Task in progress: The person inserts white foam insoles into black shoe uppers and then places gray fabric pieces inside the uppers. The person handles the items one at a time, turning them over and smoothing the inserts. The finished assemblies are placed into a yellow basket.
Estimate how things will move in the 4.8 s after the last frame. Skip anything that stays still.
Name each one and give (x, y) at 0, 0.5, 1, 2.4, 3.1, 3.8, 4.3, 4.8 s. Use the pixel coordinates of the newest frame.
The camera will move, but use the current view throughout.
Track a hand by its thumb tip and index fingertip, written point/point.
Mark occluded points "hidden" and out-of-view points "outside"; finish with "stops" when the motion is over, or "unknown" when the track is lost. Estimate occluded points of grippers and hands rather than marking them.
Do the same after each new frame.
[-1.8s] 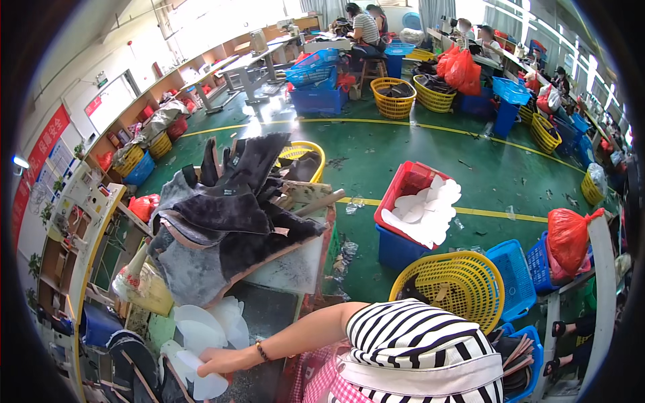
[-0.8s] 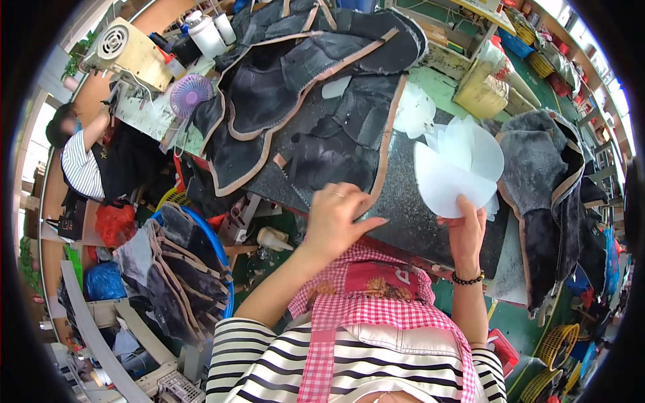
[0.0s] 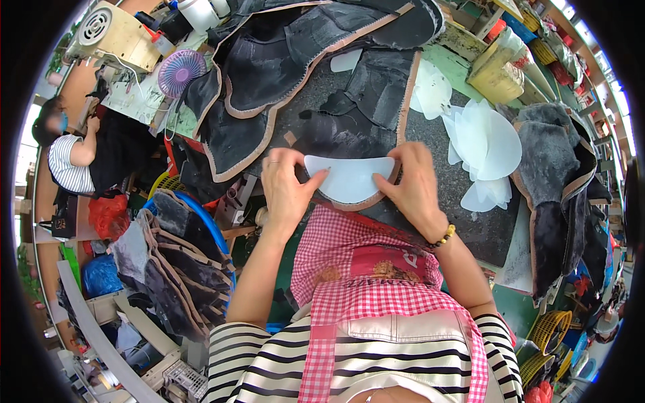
white half-moon foam insert: (349, 178) (292, 151) (297, 171) (348, 175) stops
black shoe upper with tan trim: (363, 116) (349, 97) (370, 119) (403, 170) stops
left hand: (323, 175)/(302, 159) (244, 108)/(231, 84) (370, 145)/(383, 122) (449, 265)/(453, 258) (449, 190)/(430, 203) (438, 249)/(423, 252) (444, 261)/(427, 266) (397, 121)/(390, 119)
right hand: (384, 179)/(394, 152) (384, 165)/(378, 154) (494, 162)/(491, 153) (439, 105)/(441, 104) (452, 179)/(450, 193) (457, 213)/(454, 216) (450, 259)/(456, 252) (472, 249)/(468, 236)

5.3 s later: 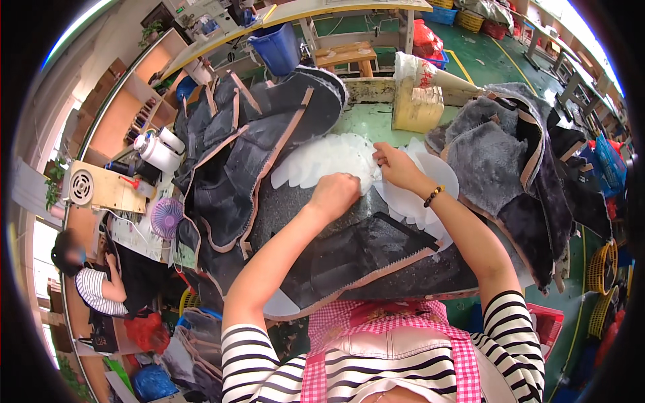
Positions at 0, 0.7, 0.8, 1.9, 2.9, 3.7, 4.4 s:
white half-moon foam insert: (281, 304) (281, 304) (281, 304) (281, 304) (261, 297) (266, 296) (262, 302)
black shoe upper with tan trim: (343, 260) (343, 260) (343, 260) (343, 260) (330, 261) (326, 263) (324, 262)
white notched foam insert: hidden (357, 157) (357, 159) (353, 154) (397, 241) (368, 271) (364, 268)
left hand: (357, 193)/(350, 187) (345, 168)/(334, 145) (345, 167)/(335, 144) (332, 159)/(333, 152) (361, 282)/(371, 260) (357, 278)/(347, 276) (344, 295)/(350, 276)
right hand: (382, 165)/(375, 148) (352, 140)/(352, 136) (352, 139)/(351, 136) (348, 140)/(354, 132) (417, 255)/(415, 225) (382, 284)/(377, 272) (376, 285)/(379, 276)

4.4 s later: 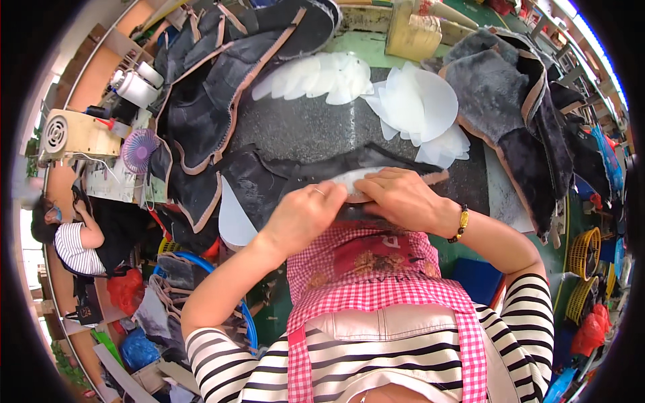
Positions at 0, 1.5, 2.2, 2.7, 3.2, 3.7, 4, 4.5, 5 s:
black shoe upper with tan trim: (307, 176) (310, 114) (510, 106) (502, 128) (492, 112) (478, 136) (515, 187) (513, 204) (448, 192)
black shoe upper with tan trim: (207, 96) hidden (211, 83) (191, 51) (73, 50) hidden hidden hidden (179, 126)
black and gray fur lining piece: (307, 22) (307, 22) (307, 22) (307, 22) (307, 22) (285, 27) (294, 22) outside (368, 70)
left hand: (329, 216)/(337, 192) (235, 87)/(215, 42) (243, 80)/(237, 67) (176, 69)/(172, 56) (78, 90)/(79, 59) (265, 59)/(263, 60) (261, 56)/(255, 50) outside (318, 53)/(319, 43)
right hand: (367, 203)/(369, 193) (438, 142)/(452, 52) (548, 130)/(535, 99) (542, 176)/(531, 138) (537, 160)/(521, 129) (513, 177)/(507, 154) (530, 198)/(513, 168) (533, 206)/(512, 173) (509, 229)/(493, 186)

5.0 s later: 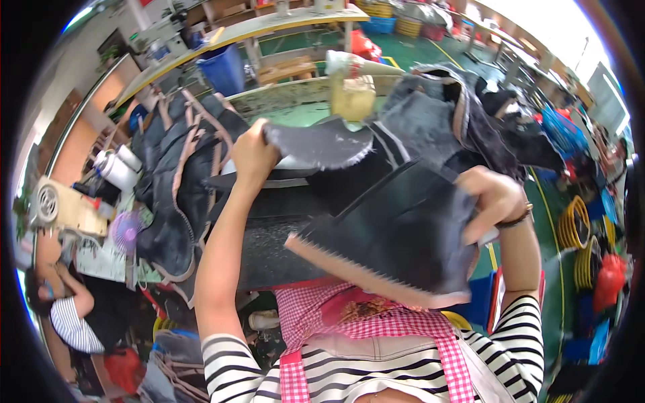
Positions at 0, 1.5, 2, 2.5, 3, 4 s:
black shoe upper with tan trim: (398, 232) (416, 212) (367, 239) (373, 226) (432, 199) (314, 272)
black and gray fur lining piece: (338, 189) hidden (351, 165) (351, 165) (320, 185) (280, 245)
black and gray fur lining piece: (317, 144) (328, 119) stops
black and gray fur lining piece: (292, 181) (303, 180) (307, 115) (270, 134) (266, 161) (266, 161)
left hand: (274, 138)/(273, 128) (330, 202)/(326, 190) (264, 133)/(266, 135) (310, 182)/(306, 154) (296, 215)/(300, 195) (263, 245)/(257, 248)
right hand: (460, 243)/(436, 214) (438, 199)/(426, 186) (378, 247)/(385, 226) (413, 255)/(391, 239) (491, 212)/(460, 171) (331, 264)/(313, 254)

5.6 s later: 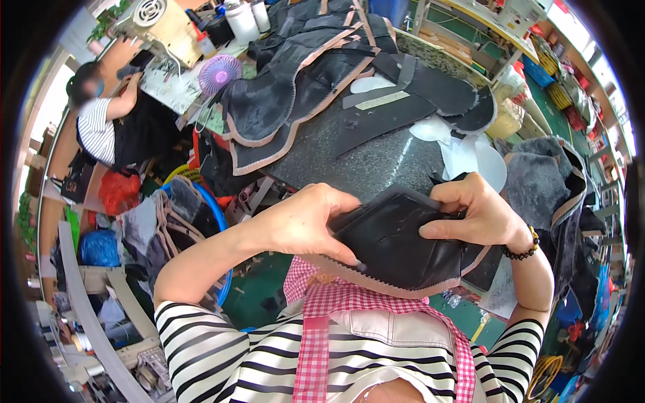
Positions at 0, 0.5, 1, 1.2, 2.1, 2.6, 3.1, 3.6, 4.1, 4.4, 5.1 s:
black shoe upper with tan trim: (398, 247) (380, 274) (385, 283) (378, 268) (399, 279) (404, 272) (413, 260) (416, 278) (411, 267) (417, 281) (403, 289)
black and gray fur lining piece: (393, 195) (359, 241) (369, 260) (366, 242) (408, 250) (420, 239) (436, 195) (440, 225) (439, 208) (436, 226) (425, 238)
left hand: (352, 258)/(366, 232) (348, 269)/(347, 252) (336, 286)/(348, 269) (345, 263)/(356, 246) (361, 275)/(366, 261) (394, 256)/(392, 237) (403, 227)/(400, 214) (408, 254)/(426, 230) (406, 235)/(421, 210) (408, 255)/(427, 225) (399, 269)/(388, 252)
right hand: (426, 233)/(442, 224) (402, 268)/(399, 237) (411, 279)/(405, 256) (408, 271)/(419, 248) (431, 267)/(436, 236) (433, 251)/(434, 221) (455, 230)/(471, 171) (462, 231)/(474, 218) (466, 236)/(472, 223) (465, 222)/(475, 210) (453, 250)/(454, 236)

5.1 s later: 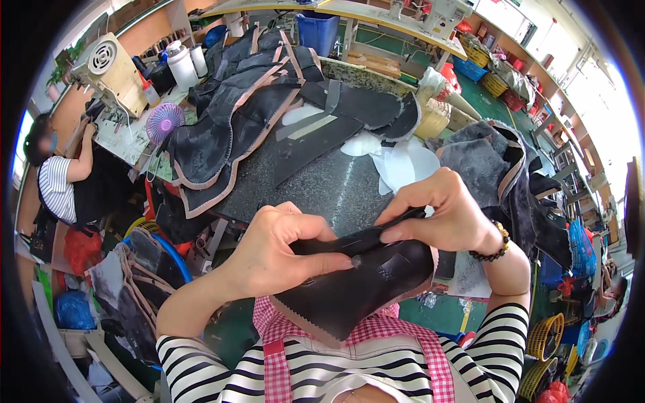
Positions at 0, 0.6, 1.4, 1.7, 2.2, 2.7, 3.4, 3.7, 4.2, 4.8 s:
black shoe upper with tan trim: (353, 287) (367, 201) (303, 108) (305, 157) (305, 158) (310, 161) (306, 161) (322, 180) (368, 207) (356, 227)
black and gray fur lining piece: (361, 238) (379, 144) (353, 163) (340, 196) (333, 198) (331, 201) (327, 200) (310, 217) (338, 185) (317, 195)
left hand: (344, 270)/(330, 257) (331, 180)/(326, 162) (330, 215)/(336, 209) (328, 244)/(330, 240) (319, 254)/(335, 242) (330, 263)/(341, 243) (331, 264)/(340, 246) (285, 274)/(290, 268) (271, 258)/(286, 212) (277, 232)/(293, 218)
right hand: (390, 241)/(387, 228) (437, 203)/(423, 139) (414, 201)/(402, 188) (386, 253)/(375, 230) (370, 241)/(374, 225) (382, 226)/(393, 214) (362, 229)/(364, 197) (358, 175)/(356, 162) (392, 198)/(392, 202) (379, 207)/(347, 205)

